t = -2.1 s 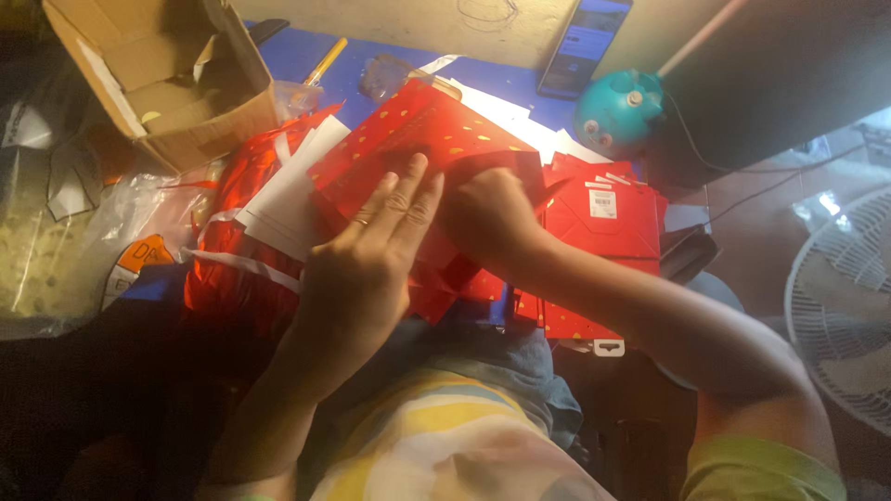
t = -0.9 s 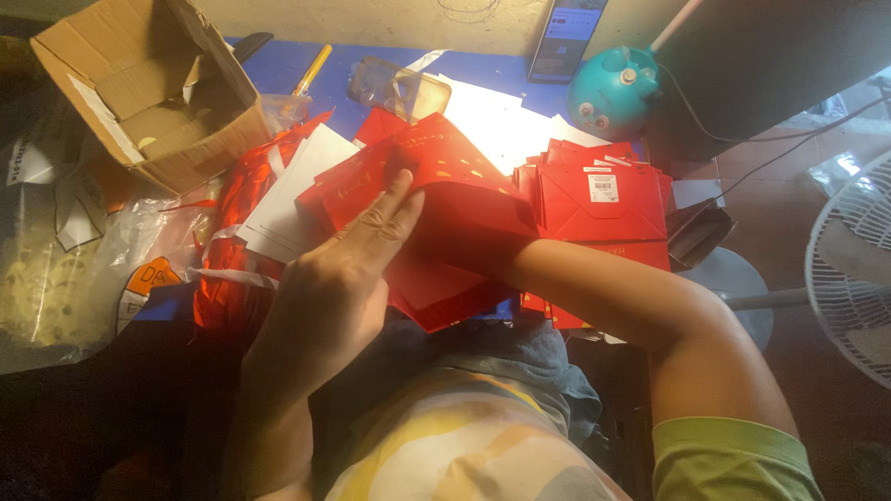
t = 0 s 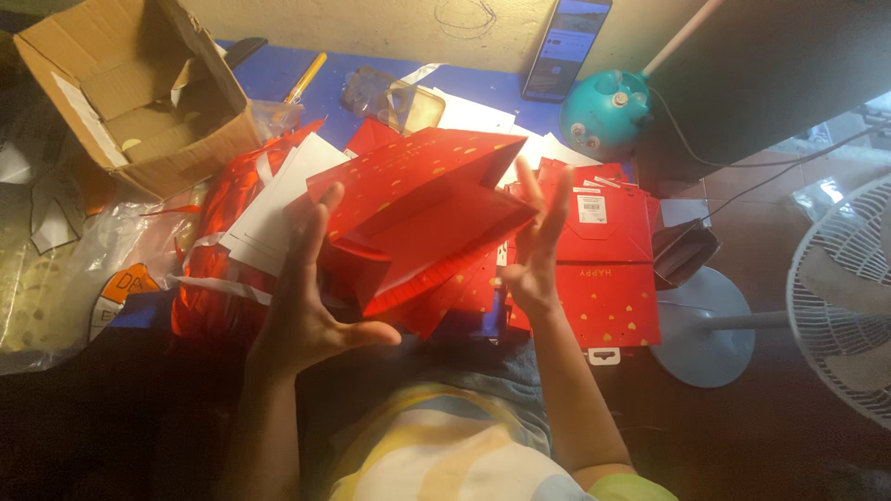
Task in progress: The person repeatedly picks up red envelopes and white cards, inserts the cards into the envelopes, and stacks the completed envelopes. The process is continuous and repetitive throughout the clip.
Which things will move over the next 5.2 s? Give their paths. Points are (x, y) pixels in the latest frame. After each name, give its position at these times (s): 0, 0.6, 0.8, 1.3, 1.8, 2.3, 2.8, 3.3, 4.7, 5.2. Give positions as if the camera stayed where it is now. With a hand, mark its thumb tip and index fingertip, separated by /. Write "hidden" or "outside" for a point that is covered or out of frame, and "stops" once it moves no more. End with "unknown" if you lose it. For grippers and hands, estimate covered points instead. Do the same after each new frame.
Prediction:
red gift bag with gold hearts: (425, 216) (386, 235) (410, 237) (427, 226) (434, 302) (436, 322) (437, 300) (457, 301) (423, 309) (431, 308)
left hand: (393, 341)/(316, 202) (382, 297)/(300, 182) (387, 307)/(312, 199) (381, 290)/(326, 196) (359, 316)/(363, 253) (356, 323)/(371, 270) (375, 338)/(353, 284) (370, 348)/(386, 334) (354, 312)/(360, 310) (377, 333)/(353, 254)
right hand: (503, 272)/(573, 176) (450, 274)/(519, 183) (467, 273)/(533, 182) (464, 270)/(480, 219) (487, 286)/(483, 251) (493, 314)/(497, 272) (497, 294)/(498, 263) (510, 291)/(516, 248) (482, 309)/(484, 285) (516, 276)/(518, 243)

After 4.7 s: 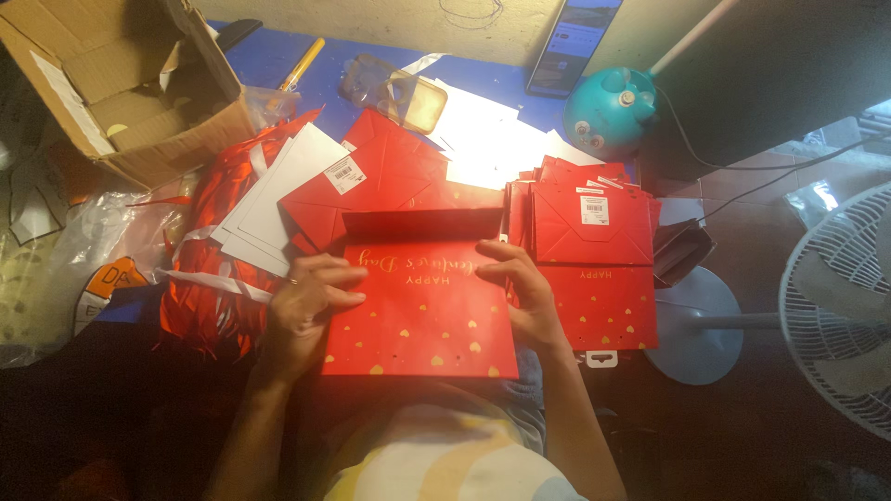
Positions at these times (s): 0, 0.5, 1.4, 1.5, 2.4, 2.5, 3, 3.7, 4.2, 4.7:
red gift bag with gold hearts: (422, 295) (431, 294) (565, 278) (596, 285) (593, 277) (573, 262) stops
red gift bag with gold hearts: (369, 184) (369, 184) (369, 184) (369, 184) (369, 184) (369, 184) (379, 227) (300, 206) (280, 204) (264, 198)
left hand: (349, 299)/(356, 297) (372, 321)/(348, 240) (473, 288)/(500, 264) (494, 291)/(528, 268) (421, 305)/(406, 233) (417, 312)/(400, 237) (405, 279)/(400, 258) (326, 227)/(326, 224) (278, 226)/(279, 208) (296, 242)/(311, 215)
right hand: (478, 298)/(481, 273) (513, 264)/(514, 232) (602, 275)/(609, 249) (620, 283)/(633, 258) (592, 284)/(624, 257) (579, 279)/(609, 249) (509, 279)/(521, 247) (376, 253)/(369, 222) (382, 280)/(395, 277) (533, 109)/(529, 112)

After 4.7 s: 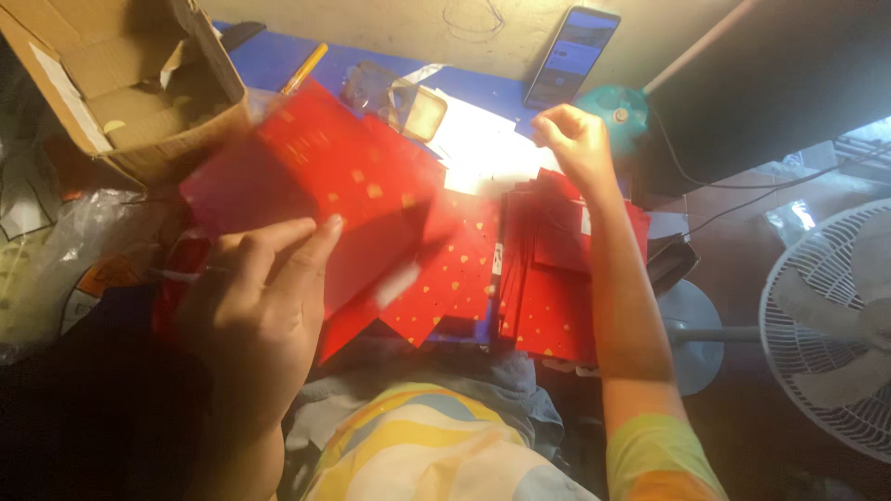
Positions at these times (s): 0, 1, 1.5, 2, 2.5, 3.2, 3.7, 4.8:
red gift bag with gold hearts: (320, 209) (377, 256) (374, 247) (364, 235) (335, 206) (422, 234) (423, 238) (406, 253)
white card insert: hidden (527, 164) (543, 143) (639, 207) (393, 236) hidden hidden hidden
left hand: (314, 248)/(332, 222) (338, 257)/(342, 239) (313, 276)/(336, 257) (329, 261)/(315, 226) (291, 271)/(280, 200) (367, 282)/(402, 212) (357, 289)/(391, 212) (342, 273)/(322, 205)
right hand: (537, 123)/(532, 126) (530, 143)/(544, 134) (561, 129)/(571, 110) (570, 173)/(567, 167) (475, 221)/(455, 200) (417, 229)/(408, 210) (405, 231)/(388, 209) (539, 333)/(568, 185)

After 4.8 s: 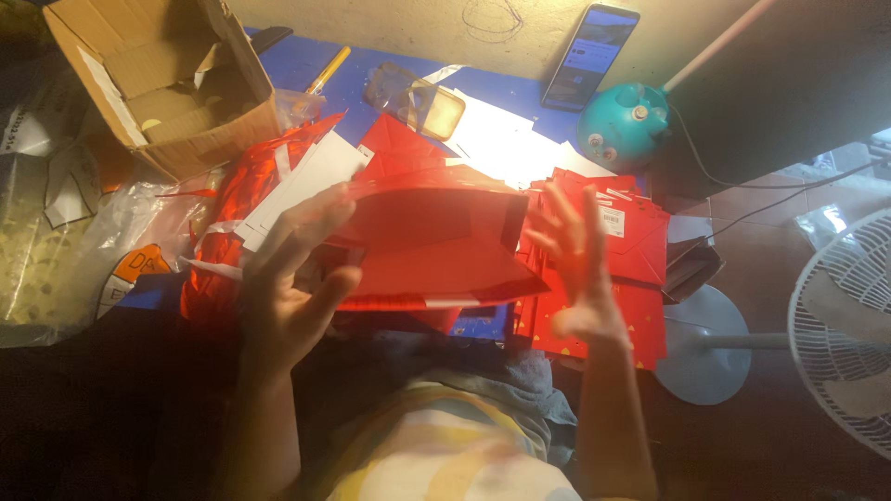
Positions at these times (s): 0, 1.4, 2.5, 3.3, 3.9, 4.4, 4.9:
red gift bag with gold hearts: (425, 244) (417, 301) (548, 291) (620, 298) (597, 281) stops
red gift bag with gold hearts: (451, 288) (451, 288) (451, 288) (451, 288) (397, 238) (380, 237) (348, 243)
left hand: (362, 265)/(344, 198) (345, 296)/(364, 258) (393, 301)/(423, 277) (529, 342)/(537, 293) (441, 314)/(439, 260) (418, 278)/(413, 271) (298, 218)/(293, 199)
right hand: (557, 330)/(588, 182) (499, 286)/(475, 253) (566, 301)/(558, 277) (546, 314)/(580, 284) (544, 292)/(569, 258) (425, 300)/(424, 289) (386, 248)/(377, 213)

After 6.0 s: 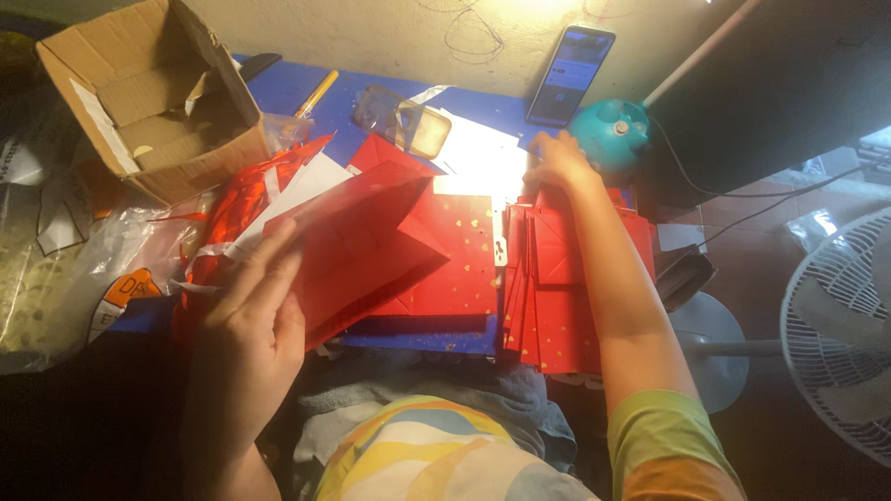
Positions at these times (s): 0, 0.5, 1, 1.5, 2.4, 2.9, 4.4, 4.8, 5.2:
red gift bag with gold hearts: (355, 250) (391, 271) (390, 260) (401, 250) (446, 276) (442, 272) (419, 285) (428, 278) (427, 287)
white card insert: (515, 170) (530, 156) (510, 107) (362, 304) hidden hidden hidden hidden hidden
left hand: (289, 292)/(299, 247) (298, 295)/(318, 266) (326, 280)/(332, 251) (354, 289)/(359, 222) (401, 333)/(440, 249) (365, 306)/(396, 231) (325, 327)/(350, 257) (302, 353)/(369, 269) (299, 359)/(369, 282)
right hand: (524, 180)/(528, 145) (540, 128)/(543, 122) (571, 128)/(566, 116) (477, 240)/(455, 234) (460, 240)/(446, 230) (429, 245)/(418, 234) (573, 290)/(551, 235) (580, 277)/(506, 238) (550, 266)/(479, 252)

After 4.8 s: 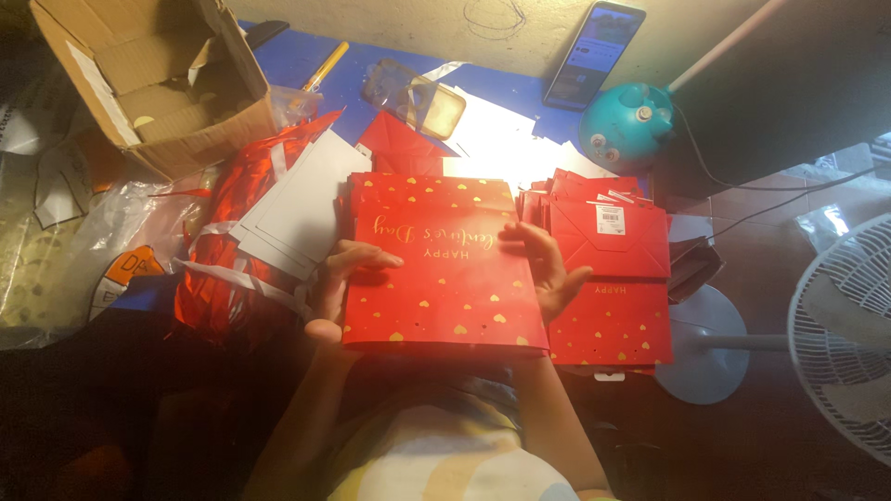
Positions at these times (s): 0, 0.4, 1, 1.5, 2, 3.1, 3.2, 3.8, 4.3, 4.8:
red gift bag with gold hearts: (443, 264) (441, 274) (437, 277) (416, 270) (423, 277) (600, 298) (600, 295) (610, 289) stops
red gift bag with gold hearts: (507, 226) (507, 226) (507, 226) (507, 226) (507, 226) (507, 226) (507, 226) (429, 243) (405, 248) hidden
left hand: (311, 336)/(378, 252) (308, 343)/(378, 266) (288, 306)/(370, 258) (336, 297)/(346, 261) (367, 305)/(354, 253) (506, 310)/(495, 251) (508, 299)/(483, 238) (450, 304)/(449, 246) (469, 273)/(455, 248) (444, 269)/(434, 285)
right hand: (592, 266)/(516, 223) (562, 254)/(489, 237) (560, 237)/(523, 206) (496, 260)/(471, 265) (488, 284)/(486, 252) (543, 305)/(568, 272) (547, 302)/(570, 269) (558, 287)/(581, 251) (482, 298)/(483, 274) (453, 287)/(450, 279)

